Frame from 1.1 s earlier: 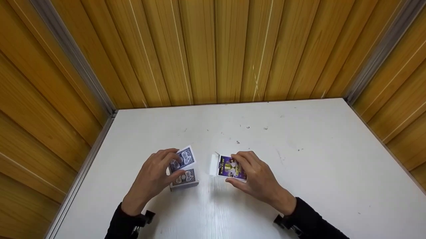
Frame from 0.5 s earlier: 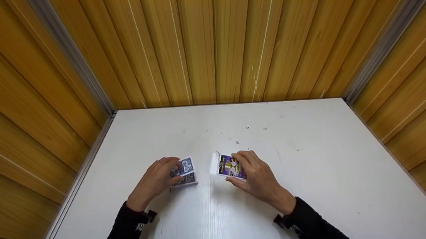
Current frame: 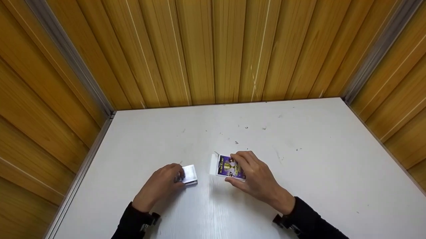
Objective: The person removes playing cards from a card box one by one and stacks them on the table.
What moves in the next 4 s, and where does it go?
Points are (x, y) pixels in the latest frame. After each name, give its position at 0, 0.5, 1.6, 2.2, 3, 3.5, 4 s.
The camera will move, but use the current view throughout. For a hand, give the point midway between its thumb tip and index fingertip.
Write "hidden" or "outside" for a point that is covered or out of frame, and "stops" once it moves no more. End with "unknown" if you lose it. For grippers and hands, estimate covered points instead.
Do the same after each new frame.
purple card box: (230, 167) (230, 167) (230, 169) (225, 178) (222, 183) (226, 175) (226, 177)
left hand: (186, 184) (186, 186) (194, 175) (211, 181) (209, 184) (202, 175) (209, 186)
right hand: (232, 170) (232, 171) (231, 173) (226, 182) (223, 186) (226, 179) (226, 180)

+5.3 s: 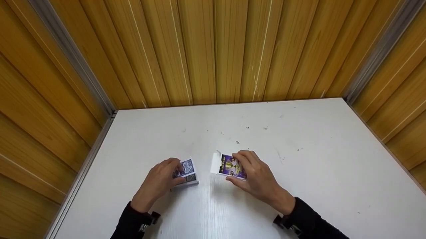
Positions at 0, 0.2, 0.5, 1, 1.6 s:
blue-backed playing card: (184, 168) (186, 171) (187, 174) stops
left hand: (186, 179) (187, 181) (188, 183) (189, 187) (187, 182)

